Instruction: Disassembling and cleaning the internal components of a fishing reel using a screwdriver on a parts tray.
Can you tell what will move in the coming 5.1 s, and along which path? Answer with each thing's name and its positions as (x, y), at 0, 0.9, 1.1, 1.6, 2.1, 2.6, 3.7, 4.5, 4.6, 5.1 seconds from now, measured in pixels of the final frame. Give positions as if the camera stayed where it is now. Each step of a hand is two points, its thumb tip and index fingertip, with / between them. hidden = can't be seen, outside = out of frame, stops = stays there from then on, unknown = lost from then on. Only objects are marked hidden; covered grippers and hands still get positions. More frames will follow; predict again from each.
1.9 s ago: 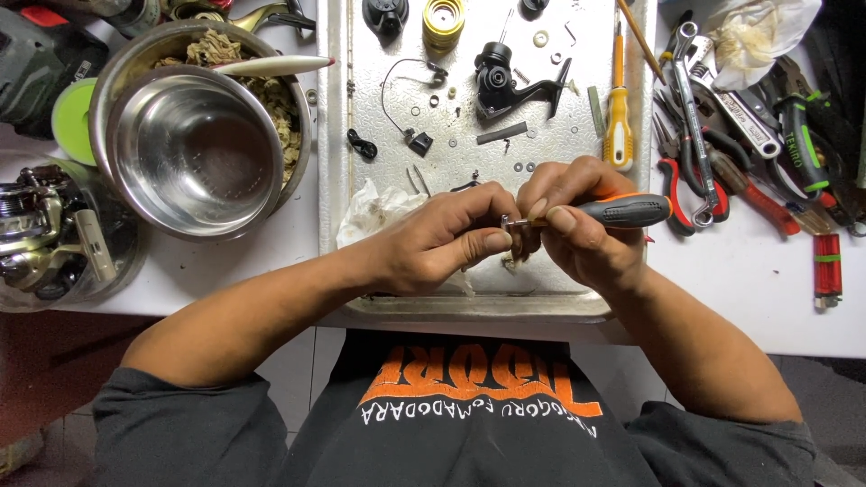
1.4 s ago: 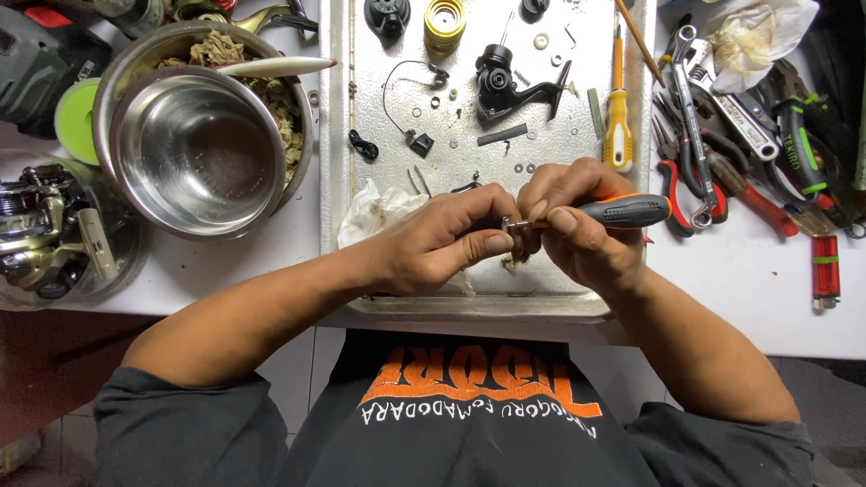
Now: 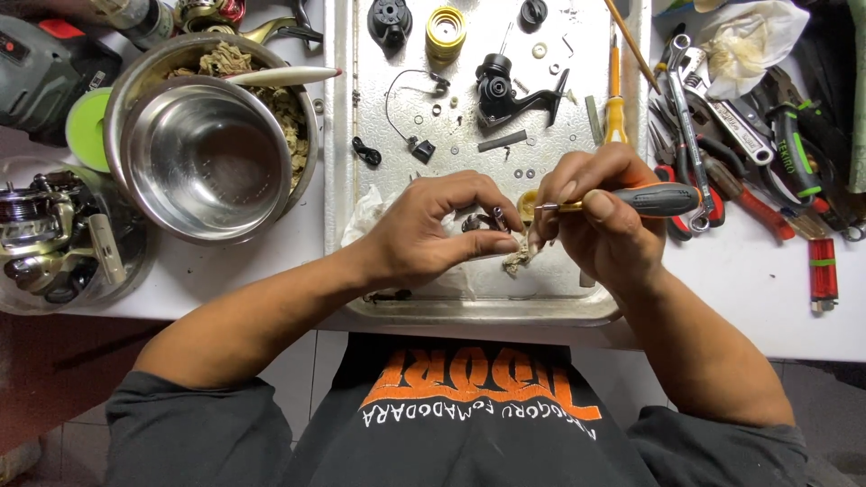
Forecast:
orange and black screwdriver: (633, 202) (534, 242) (517, 242) (516, 240) (542, 230) (563, 220) (615, 238) (606, 239) stops
metal reel handle arm: (492, 221) (426, 212) (430, 225) (435, 231) (420, 240) (421, 223) (490, 233) stops
crumpled white tissue: (368, 221) (368, 221) (433, 260) (413, 276) (430, 276) (381, 292) (375, 310) stops
left hand: (517, 245)/(518, 226) (427, 242)/(427, 215) (416, 257)/(423, 217) (429, 246)/(451, 223) (425, 243)/(466, 209) (433, 256)/(432, 215) (496, 248)/(506, 236) (502, 259)/(497, 234) stops
right hand: (591, 200)/(573, 195) (490, 249)/(494, 230) (486, 247)/(480, 223) (484, 251)/(479, 222) (519, 248)/(502, 225) (548, 233)/(527, 215) (565, 249)/(558, 219) (554, 243)/(544, 222) stops

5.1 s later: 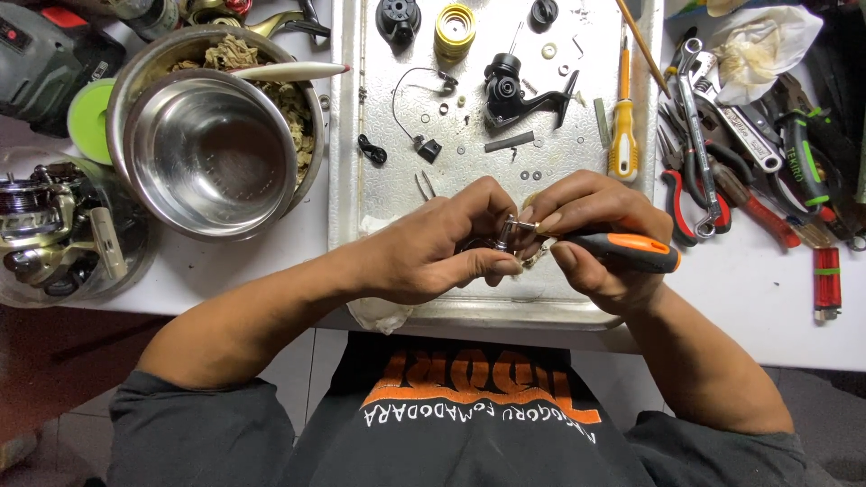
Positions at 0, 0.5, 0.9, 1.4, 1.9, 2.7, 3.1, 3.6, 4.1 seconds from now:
orange and black screwdriver: (609, 246) (610, 247) (609, 247) (609, 247) (603, 243) (602, 244) (597, 248) (599, 245) (591, 244)
left hand: (513, 266)/(509, 237) (516, 267)/(511, 238) (516, 266)/(507, 242) (513, 266)/(505, 241) (513, 260)/(504, 233) (514, 252)/(511, 227) (513, 246)/(511, 222) (515, 251)/(513, 226) (513, 257)/(510, 230)
right hand: (556, 244)/(548, 226) (561, 245)/(552, 229) (564, 249)/(554, 231) (559, 248)/(554, 232) (552, 241)/(543, 228) (552, 240)/(545, 219) (536, 243)/(535, 224) (547, 239)/(539, 222) (535, 239)/(531, 228)

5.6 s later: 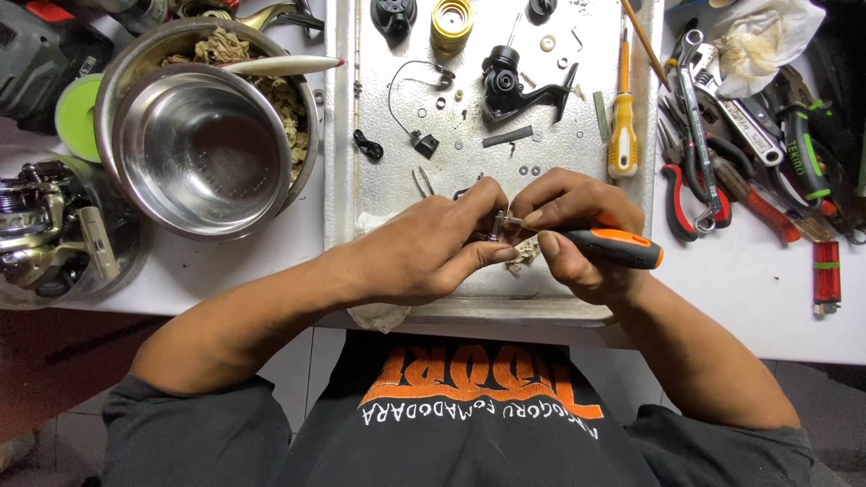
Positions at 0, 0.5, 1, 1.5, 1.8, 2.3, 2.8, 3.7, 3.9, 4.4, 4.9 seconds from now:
orange and black screwdriver: (593, 241) (618, 230) (641, 220) (602, 233) (596, 229) (592, 228) (593, 234) (422, 270) (398, 267) (418, 270) (418, 270)
metal reel handle arm: (494, 231) (494, 219) (470, 190) (472, 230) (471, 230) (496, 202) hidden hidden hidden hidden hidden
left hand: (509, 248)/(507, 223) (513, 244)/(502, 221) (479, 178)/(512, 190) (492, 187)/(505, 222) (492, 187)/(503, 219) (492, 191)/(504, 218) (482, 184)/(496, 203) (448, 143)/(414, 198) (436, 132)/(415, 183) (444, 134)/(411, 171) (461, 145)/(420, 175)
right hand: (536, 234)/(530, 219) (562, 227)/(546, 210) (584, 205)/(570, 197) (548, 235)/(547, 210) (541, 230)/(542, 208) (536, 218)/(538, 201) (537, 226)/(539, 215) (419, 291)/(437, 261) (407, 286)/(414, 251) (563, 159)/(571, 134) (608, 116)/(610, 81)

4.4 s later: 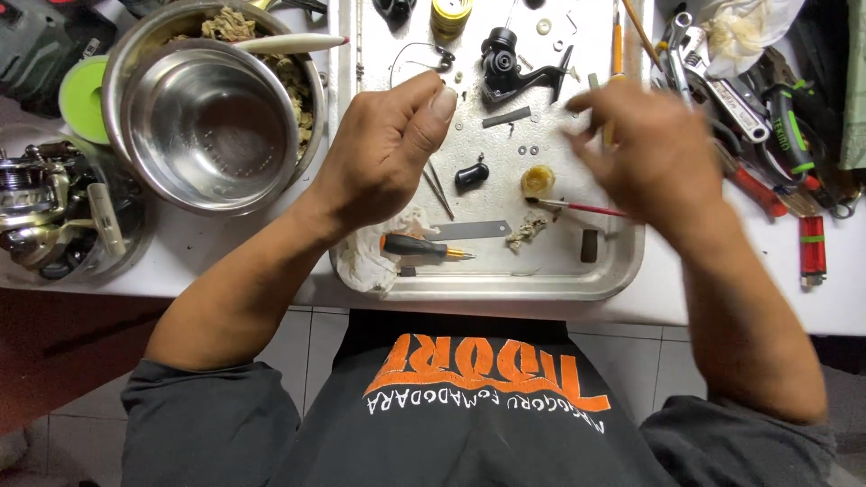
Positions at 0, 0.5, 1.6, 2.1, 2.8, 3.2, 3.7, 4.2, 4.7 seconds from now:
small gray-green sandpaper strip: (594, 87) (594, 87) (594, 87) (594, 87) (601, 82) (607, 57) (539, 139) (526, 146) (523, 153)
left hand: (450, 101)/(417, 142) (466, 115)/(425, 148) (458, 104)/(430, 140) (466, 111)/(432, 148) (472, 116)/(438, 150) (478, 146)/(463, 174) (507, 209)/(502, 217) (516, 216)/(494, 216) (518, 214)/(494, 214)
right hand: (560, 137)/(569, 112) (602, 98)/(604, 64) (614, 78)/(654, 63) (619, 80)/(611, 55) (603, 90)/(606, 72) (617, 58)/(627, 45) (551, 169)/(546, 153) (533, 178)/(535, 167) (527, 181)/(532, 168)

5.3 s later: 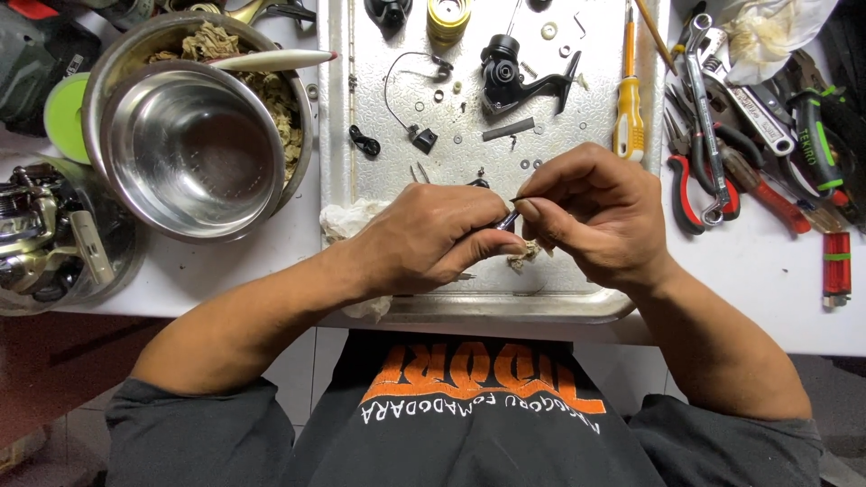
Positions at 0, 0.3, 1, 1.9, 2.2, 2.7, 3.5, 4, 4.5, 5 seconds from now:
small gray-green sandpaper strip: (518, 200) (518, 199) (519, 195) (516, 194) (516, 193) (531, 185) (533, 202) (521, 207) (520, 207) (517, 201)
right hand: (524, 209)/(530, 194) (522, 208)/(530, 191) (523, 203)/(530, 189) (514, 201)/(518, 187) (513, 201)/(517, 187) (530, 187)/(535, 172) (541, 198)/(538, 186) (522, 211)/(522, 199) stops

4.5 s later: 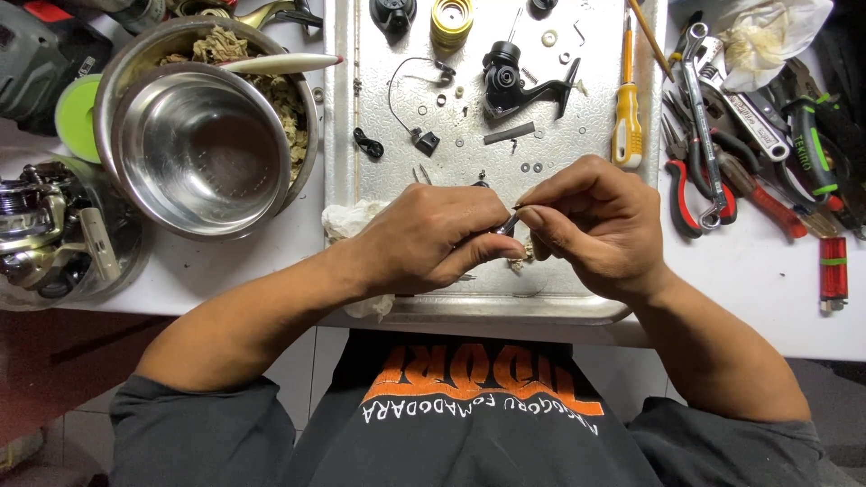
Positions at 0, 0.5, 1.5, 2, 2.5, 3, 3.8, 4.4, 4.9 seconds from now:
small gray-green sandpaper strip: (520, 208) (517, 203) (509, 203) (538, 189) (521, 204) (518, 203) (516, 199) stops
right hand: (521, 214)/(523, 202) (521, 210)/(520, 199) (513, 206)/(514, 194) (555, 188)/(539, 174) (527, 209)/(527, 192) (524, 206)/(524, 196) (521, 199)/(521, 189) stops

